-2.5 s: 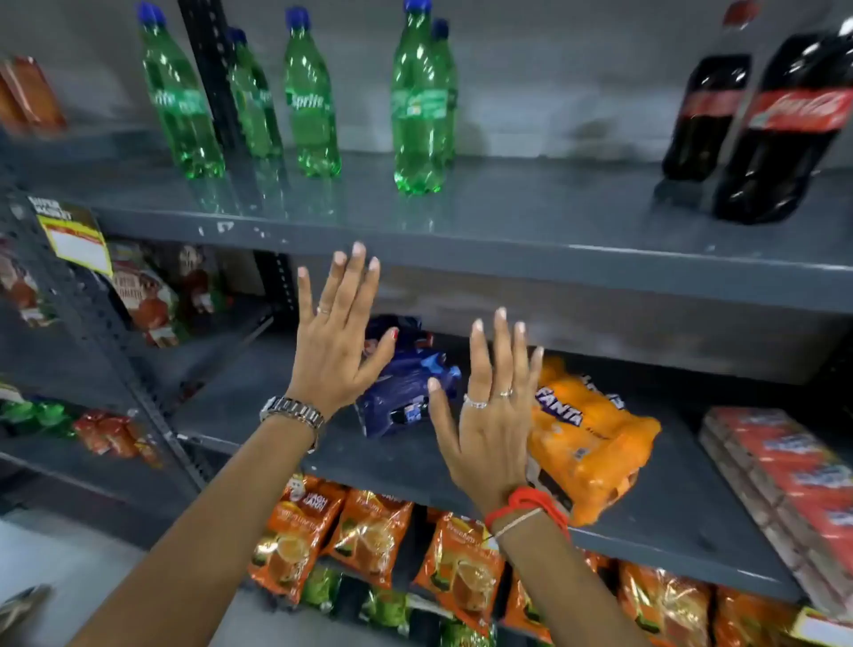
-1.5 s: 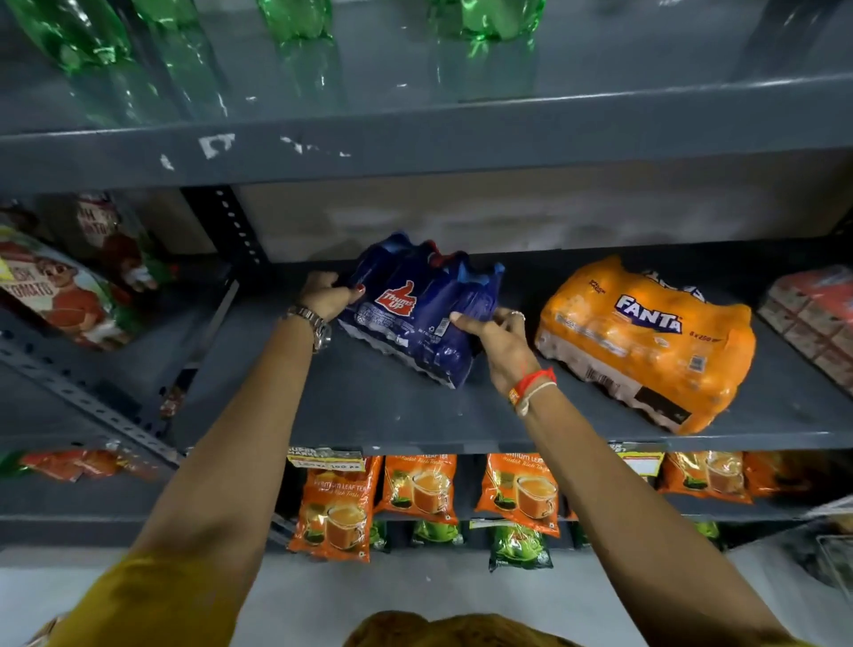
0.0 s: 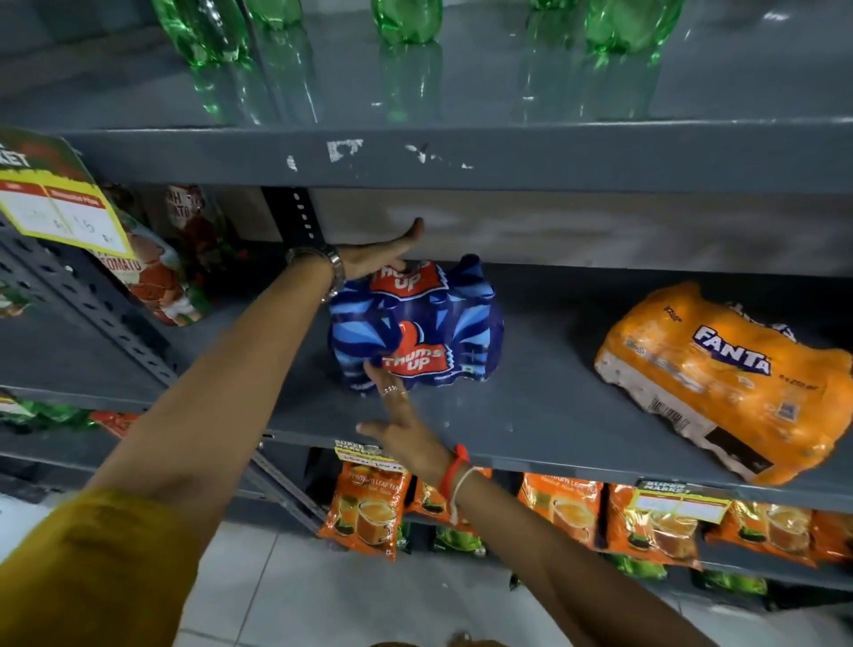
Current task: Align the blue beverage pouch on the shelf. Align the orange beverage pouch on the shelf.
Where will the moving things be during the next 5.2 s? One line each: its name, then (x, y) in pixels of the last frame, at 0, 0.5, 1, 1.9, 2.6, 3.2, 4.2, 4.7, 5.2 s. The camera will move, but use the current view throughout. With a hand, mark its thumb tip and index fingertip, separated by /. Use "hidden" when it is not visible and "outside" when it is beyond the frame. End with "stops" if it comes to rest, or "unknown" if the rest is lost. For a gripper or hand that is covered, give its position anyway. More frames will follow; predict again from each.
blue Thums Up bottle pack: (414, 324) (413, 325) (393, 352) (329, 353) stops
orange Fanta bottle pack: (726, 380) (726, 380) (726, 380) (696, 372) (699, 357) (731, 366) (669, 352) (702, 384) (772, 397)
right hand: (355, 428)/(360, 366) (491, 293)/(491, 292) (483, 338)/(479, 322) (794, 404)/(841, 421) (844, 411)/outside outside/(836, 414) (791, 327)/(745, 331) outside/(798, 388) outside

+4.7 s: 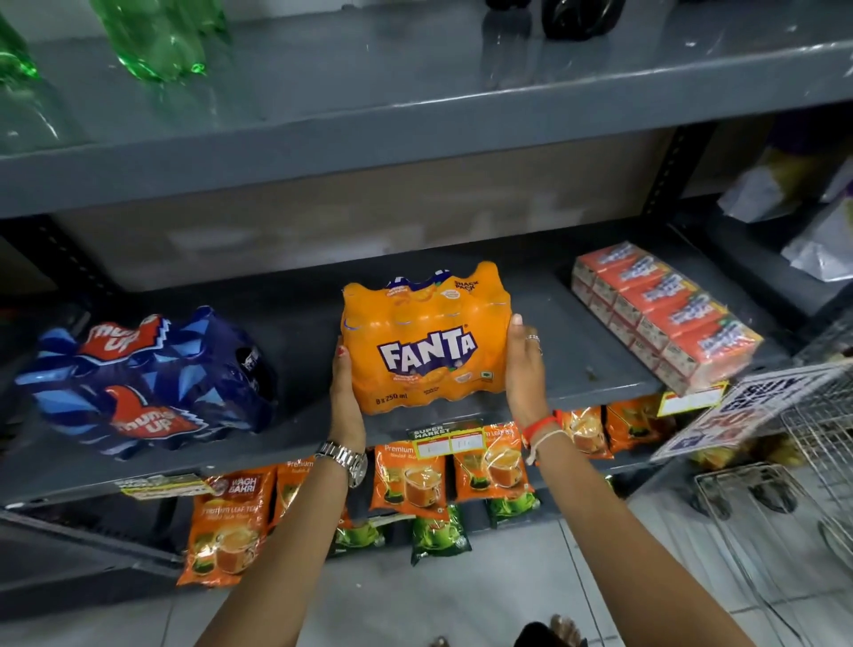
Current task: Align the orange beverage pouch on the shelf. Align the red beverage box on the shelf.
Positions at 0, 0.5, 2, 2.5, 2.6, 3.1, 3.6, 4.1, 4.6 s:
orange Fanta bottle pack: (425, 339) (450, 337) stops
red Maaza juice carton pack: (664, 315) (664, 315) (622, 308) (653, 300) (652, 307) (641, 300) (636, 307) (672, 324) (667, 324)
left hand: (345, 343)/(353, 340) (421, 288)/(389, 259) (581, 350)/(548, 324) (674, 253)/(630, 281) (655, 233)/(651, 267) (655, 236)/(625, 235) (645, 295)/(580, 299) (693, 322)/(618, 311) (528, 391)/(523, 376)
right hand: (515, 319)/(498, 324) (630, 385)/(622, 394) (698, 309)/(712, 267) (686, 346)/(733, 321) unknown

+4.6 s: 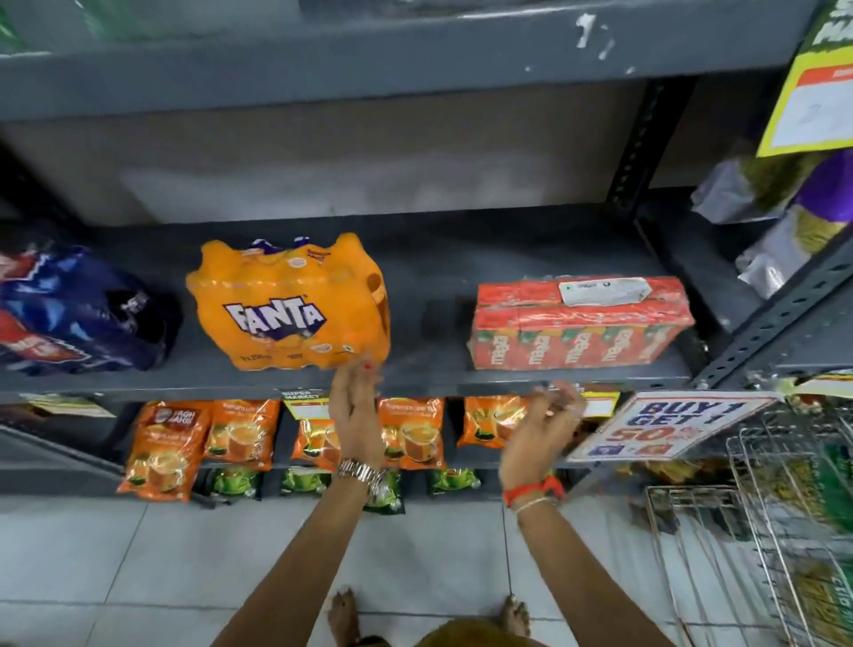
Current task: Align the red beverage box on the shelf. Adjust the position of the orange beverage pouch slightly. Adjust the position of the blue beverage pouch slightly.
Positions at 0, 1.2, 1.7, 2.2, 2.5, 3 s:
blue Thums Up bottle pack: (77, 310) (77, 310) (77, 310) (104, 310) (100, 312) (75, 318)
left hand: (368, 369)/(373, 354) (175, 313)/(213, 314) (7, 400)/(12, 389) outside/(2, 307) outside outside
right hand: (541, 395)/(543, 385) (387, 311)/(387, 305) (166, 414)/(183, 384) (148, 303)/(159, 305) (140, 305)/(129, 312) (106, 310)/(138, 314)

